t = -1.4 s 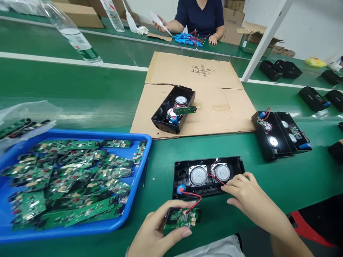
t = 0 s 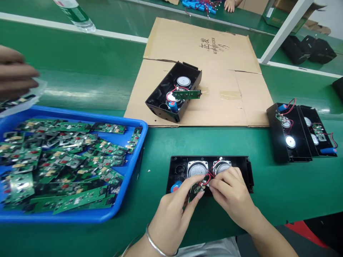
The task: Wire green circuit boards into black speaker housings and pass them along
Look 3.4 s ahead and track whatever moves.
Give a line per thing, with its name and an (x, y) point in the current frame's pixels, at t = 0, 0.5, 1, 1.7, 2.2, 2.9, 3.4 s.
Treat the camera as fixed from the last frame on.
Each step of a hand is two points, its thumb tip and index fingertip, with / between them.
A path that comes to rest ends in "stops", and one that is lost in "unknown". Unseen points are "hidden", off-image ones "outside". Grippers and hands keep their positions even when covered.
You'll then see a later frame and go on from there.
green circuit board: (195, 191) (196, 195) (197, 196) (195, 189) (190, 184) (199, 187) (199, 188)
left hand: (200, 191)/(205, 178) (196, 195)/(210, 180) (195, 196)/(209, 183) (197, 193)/(201, 179) (196, 189)/(195, 174) (201, 191)/(206, 178) (200, 193)/(206, 180)
right hand: (212, 183)/(209, 189) (211, 183)/(208, 189) (210, 180)/(209, 189) (222, 167)/(215, 158) (218, 177)/(216, 182) (212, 185)/(207, 190) (211, 183)/(209, 190)

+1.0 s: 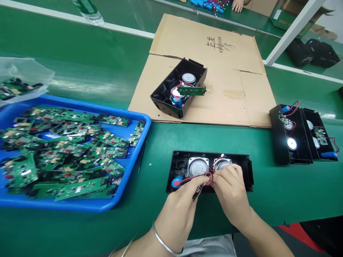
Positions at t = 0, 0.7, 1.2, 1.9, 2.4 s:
green circuit board: (197, 191) (196, 184) (191, 179) (200, 182) (200, 184)
left hand: (196, 191)/(210, 179) (198, 188)/(202, 175) (197, 183)/(197, 170) (201, 186)/(207, 174) (201, 188)/(207, 176)
right hand: (211, 176)/(209, 185) (223, 164)/(217, 155) (219, 174)/(217, 178) (213, 181)/(207, 186) (212, 179)/(209, 186)

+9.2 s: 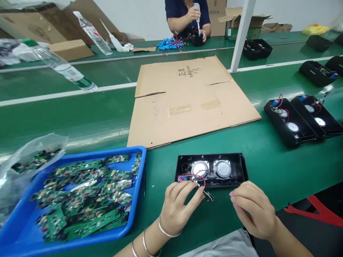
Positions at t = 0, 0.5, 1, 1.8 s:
green circuit board: (203, 191) (191, 185) (189, 180) (191, 176)
left hand: (199, 190)/(203, 189) (194, 188)/(195, 176) (191, 175)/(192, 176) (195, 167)/(194, 172)
right hand: (239, 205)/(232, 206) (211, 175)/(201, 169) (208, 171)/(206, 178) (205, 175)/(204, 184)

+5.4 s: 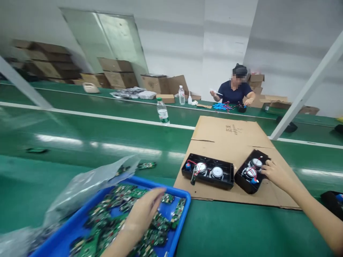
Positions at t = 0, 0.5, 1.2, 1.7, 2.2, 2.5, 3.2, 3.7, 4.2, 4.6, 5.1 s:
black speaker housing: (252, 171) outside outside outside stops
green circuit board: (146, 166) (160, 167) outside outside outside outside outside outside outside outside outside
left hand: (163, 198)/(168, 195) (166, 163)/(161, 167) outside outside outside outside outside outside outside outside outside
right hand: (263, 174)/(261, 178) outside outside outside outside outside outside outside outside outside outside

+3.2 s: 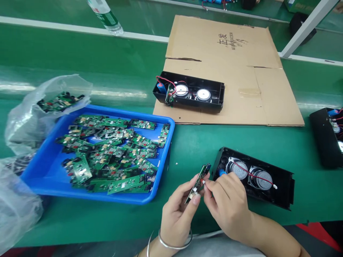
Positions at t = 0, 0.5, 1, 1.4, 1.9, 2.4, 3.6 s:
green circuit board: (198, 183) (205, 180) (243, 202) (261, 180) (260, 177) stops
left hand: (198, 194)/(199, 179) (200, 189)/(200, 182) (236, 207)/(228, 193) (247, 185)/(245, 174) (245, 184)/(247, 171) (245, 184)/(249, 173) (245, 182)/(241, 170)
right hand: (208, 184)/(203, 191) (209, 184)/(203, 186) (272, 181)/(266, 178) (260, 183)/(248, 182) (254, 181)/(246, 181) (256, 180)/(247, 184) (264, 179)/(261, 183)

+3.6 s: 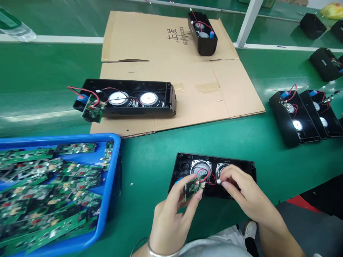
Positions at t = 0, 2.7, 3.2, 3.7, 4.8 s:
black speaker housing: (213, 176) outside (330, 173) hidden hidden
black speaker housing: (203, 33) (203, 33) (203, 33) (209, 45) hidden
right hand: (223, 179)/(221, 185) outside (255, 93)/(248, 89) (200, 60)/(203, 62) unknown

